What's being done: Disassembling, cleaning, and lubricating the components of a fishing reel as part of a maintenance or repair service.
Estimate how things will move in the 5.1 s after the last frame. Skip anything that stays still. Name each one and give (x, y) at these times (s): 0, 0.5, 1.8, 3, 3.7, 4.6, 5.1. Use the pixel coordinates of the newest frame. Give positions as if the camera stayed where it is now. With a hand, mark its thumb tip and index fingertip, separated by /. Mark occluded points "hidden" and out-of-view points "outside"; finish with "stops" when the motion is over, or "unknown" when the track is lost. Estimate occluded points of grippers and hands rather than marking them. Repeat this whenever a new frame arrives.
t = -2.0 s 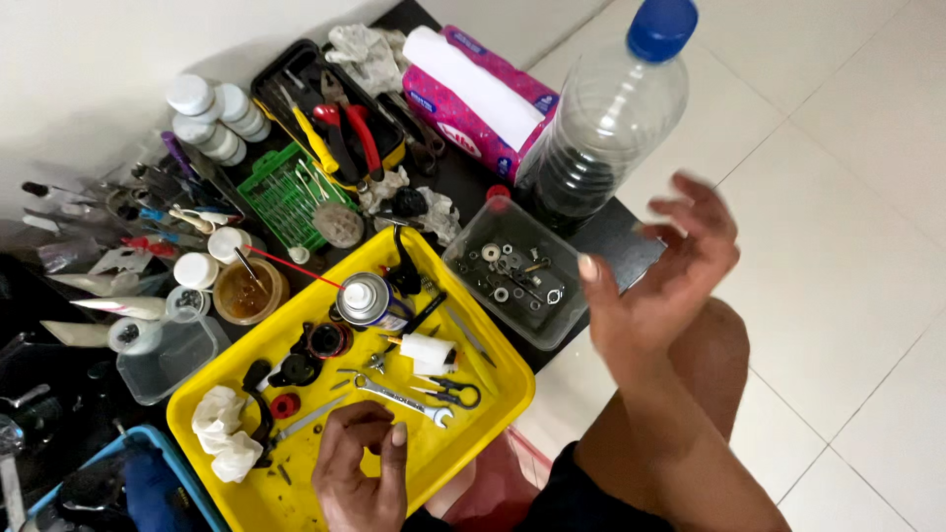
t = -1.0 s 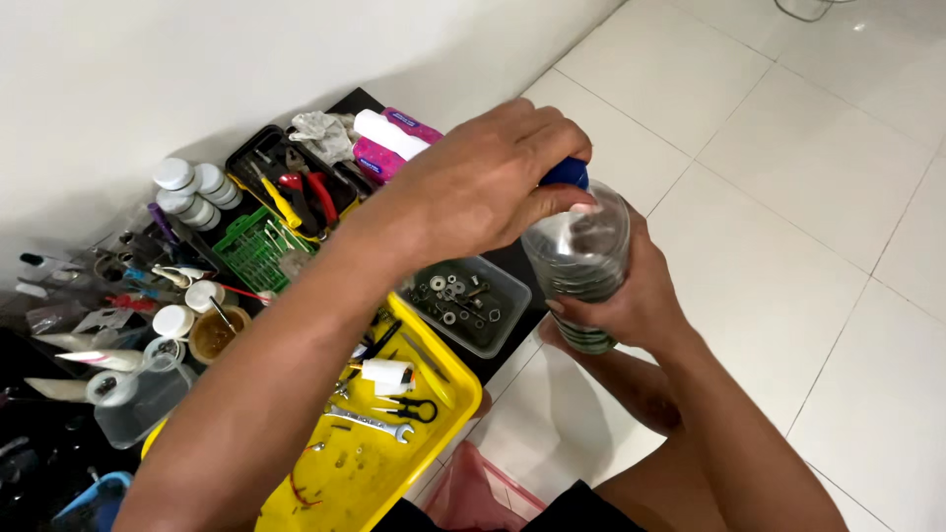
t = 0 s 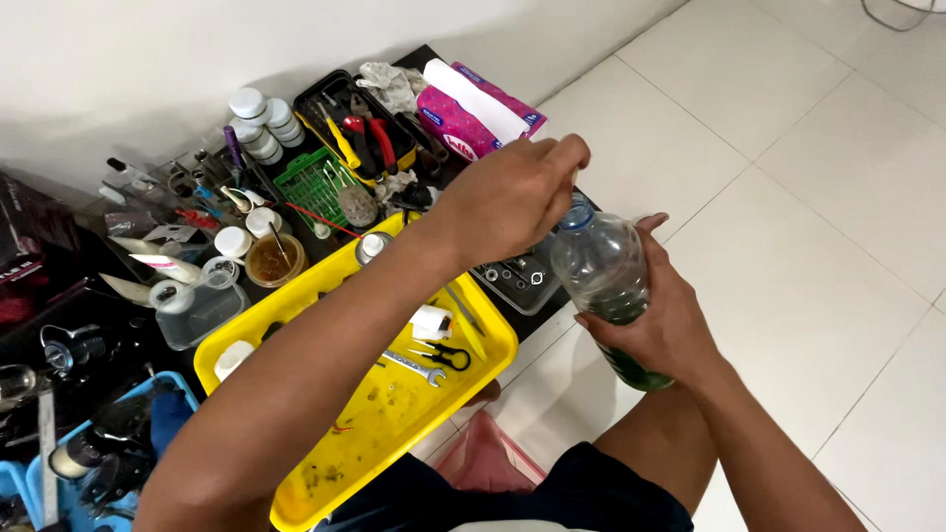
clear plastic bottle of green liquid: (610, 293) (623, 303) (667, 306) (679, 310) (678, 310) (612, 286) (589, 380)
blue bottle cap: hidden hidden hidden hidden hidden (568, 191) (559, 286)
left hand: (571, 186)/(580, 171) (499, 284)/(502, 270) (508, 313)/(508, 290) (507, 313)/(506, 291) (506, 310)/(506, 290) (590, 204)/(599, 170) (588, 289)/(608, 264)
right hand: (567, 316)/(630, 224) (599, 330)/(624, 241) (620, 327)/(617, 242) (620, 323)/(624, 244) (617, 324)/(623, 243) (571, 321)/(646, 222) (578, 430)/(580, 254)

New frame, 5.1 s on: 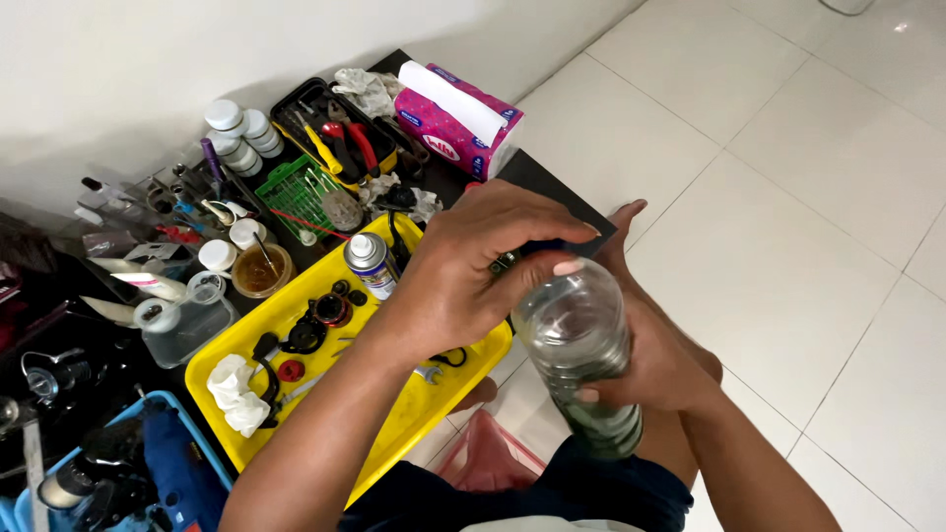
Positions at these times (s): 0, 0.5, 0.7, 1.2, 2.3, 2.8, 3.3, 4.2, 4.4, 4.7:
clear plastic bottle of green liquid: (581, 355) (554, 336) (546, 299) (562, 390) (551, 112) (542, 132) stops
blue bottle cap: (544, 247) (495, 257) (487, 244) (504, 273) (562, 31) (558, 36) hidden hidden hidden hidden
folded white tissue: (405, 311) (405, 311) (405, 311) (405, 311) (405, 311) (405, 311) (402, 317) (389, 359) (371, 377) (390, 376)
reel handle part with gold stem and black knob: hidden hidden hidden hidden (403, 313) (403, 313) (398, 313) (382, 359) (365, 375) (383, 371)
left hand: (572, 258)/(589, 233) (531, 259)/(530, 225) (536, 238)/(509, 213) (518, 267)/(530, 246) (407, 408)/(416, 389) (408, 391)/(420, 383) (297, 365)/(295, 352) (340, 377)/(322, 344) (340, 389)/(336, 377) (363, 402)/(352, 375)
right hand: (573, 399)/(562, 233) (517, 374)/(538, 278) (507, 339)/(582, 249) (564, 383)/(529, 262) (515, 142)/(568, 70) (522, 248)/(558, 209) (399, 324)/(403, 304) (383, 369)/(379, 351) (374, 393)/(365, 365) (383, 382)/(384, 355)

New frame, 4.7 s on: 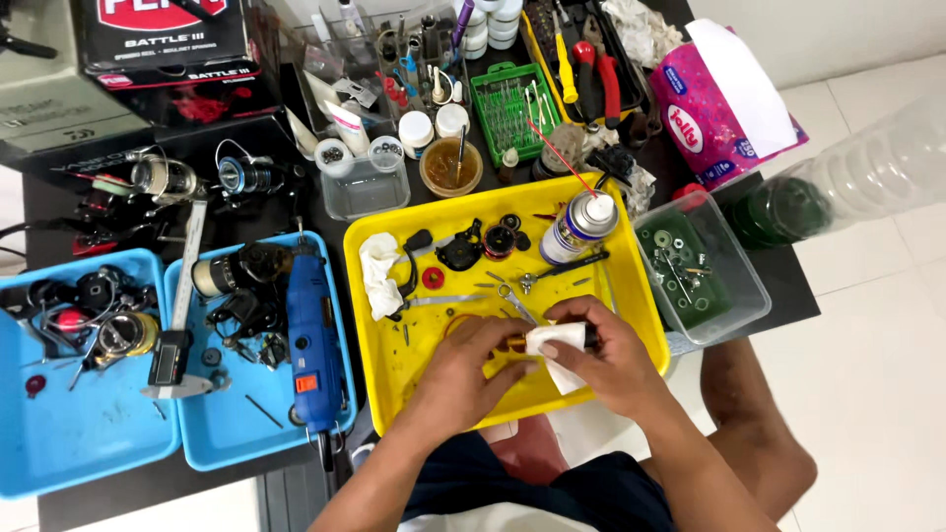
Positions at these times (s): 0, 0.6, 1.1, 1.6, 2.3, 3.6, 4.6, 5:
folded white tissue: (559, 349) (542, 363) (536, 346) (543, 331) (543, 358) (598, 351) (558, 344) (562, 350)
reel handle part with gold stem and black knob: (554, 340) (548, 354) (518, 322) (517, 308) (523, 316) hidden (550, 354) (562, 338)
left hand: (532, 364)/(532, 331) (540, 381)/(542, 335) (515, 340)/(513, 308) (514, 332)/(516, 308) (532, 325)/(522, 286) (544, 360)/(560, 361) (551, 374)/(559, 341) (553, 345)/(565, 319)
right hand: (544, 347)/(549, 319) (558, 374)/(544, 329) (548, 366)/(545, 368) (566, 352)/(564, 356) (563, 409)/(576, 409) (653, 410)/(582, 338) (568, 384)/(554, 337) (561, 360)/(547, 338)

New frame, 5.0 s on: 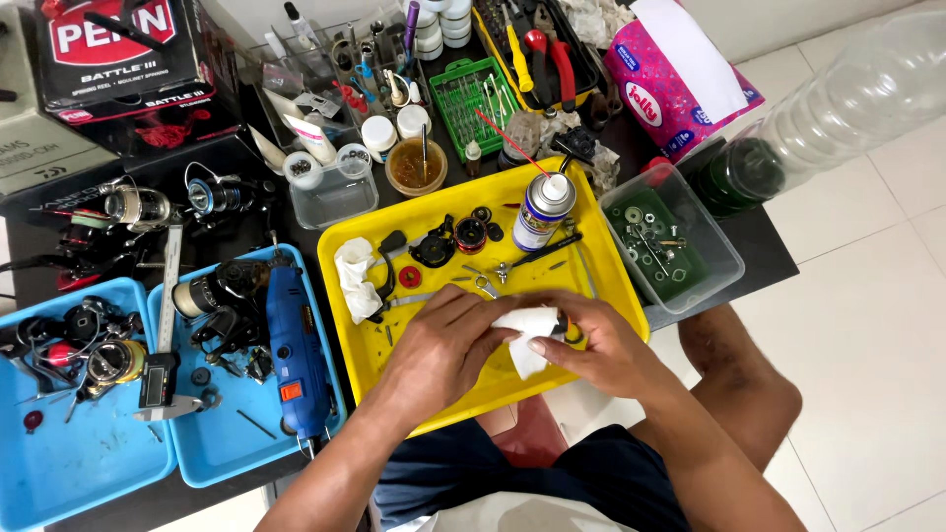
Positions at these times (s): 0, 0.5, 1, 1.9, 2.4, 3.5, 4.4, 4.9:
folded white tissue: (528, 334) (538, 332) (534, 297) (524, 342) (522, 330) (515, 329) (523, 340) (523, 339)
left hand: (514, 329)/(522, 302) (505, 318)/(518, 291) (501, 330)/(509, 302) (498, 347)/(510, 340) (514, 334)/(505, 327) (516, 341)/(502, 327) (519, 340)/(502, 331) (510, 343)/(504, 334)
right hand: (530, 345)/(516, 324) (549, 349)/(528, 329) (549, 343)/(532, 298) (523, 359)/(540, 345) (521, 334)/(535, 330) (530, 330)/(544, 337) (524, 337)/(541, 336) (537, 321)/(546, 335)

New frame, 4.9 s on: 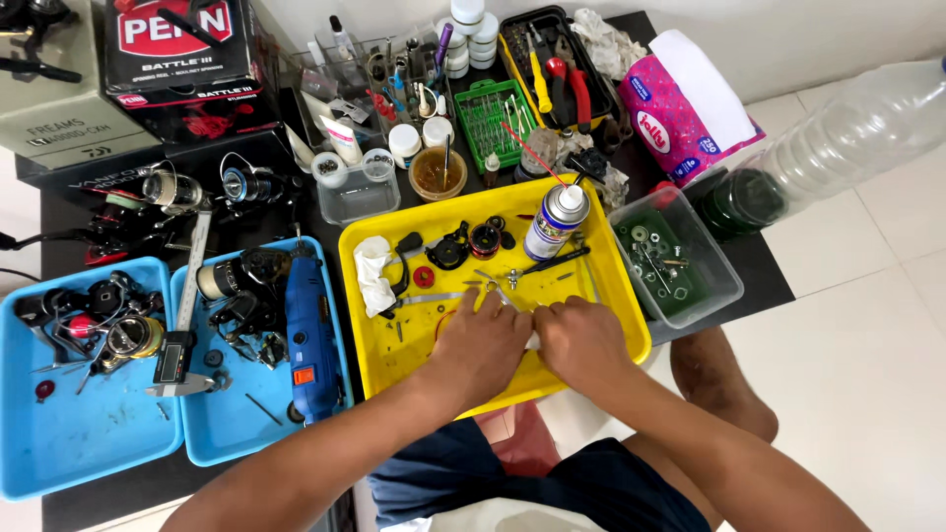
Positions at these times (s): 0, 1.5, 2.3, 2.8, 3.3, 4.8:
folded white tissue: (532, 340) (550, 336) (542, 338) (548, 337) (553, 331) (535, 343)
left hand: (520, 342)/(514, 334) (549, 338)/(535, 325) (533, 338)/(525, 327) (541, 340)/(530, 328) (548, 335)/(534, 327) (534, 343)/(519, 334)
right hand: (546, 324)/(554, 338) (543, 339)/(559, 334) (537, 341)/(560, 344) (549, 344)/(564, 342) (558, 340)/(569, 337) (539, 344)/(550, 342)

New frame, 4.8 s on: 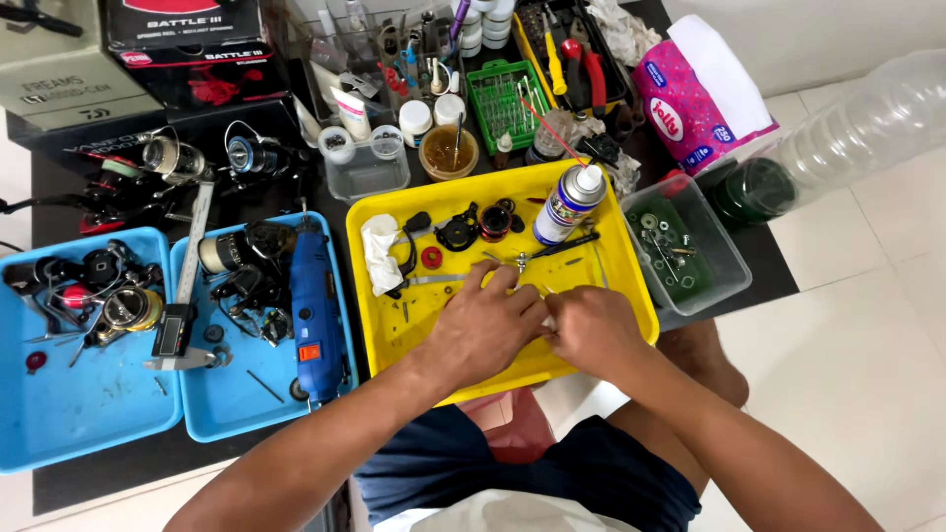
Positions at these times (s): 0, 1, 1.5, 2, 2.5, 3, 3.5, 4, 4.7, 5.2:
folded white tissue: (548, 322) (567, 294) (575, 281) stops
left hand: (547, 322)/(531, 314) (557, 316)/(553, 314) (468, 309)/(464, 267) (449, 330)/(446, 305) (458, 309)/(456, 291) (466, 307)/(469, 298) (466, 310)/(470, 302) (442, 302)/(442, 279) (389, 297)/(401, 303) (366, 298)/(383, 305)
right hand: (549, 326)/(559, 324) (551, 319)/(584, 325) (573, 291)/(587, 285) (570, 296)/(590, 267) (548, 303)/(545, 289) (544, 302)/(545, 296) (547, 309)/(543, 298) (541, 306)/(543, 298) (510, 299)/(509, 289) (440, 292)/(444, 287)

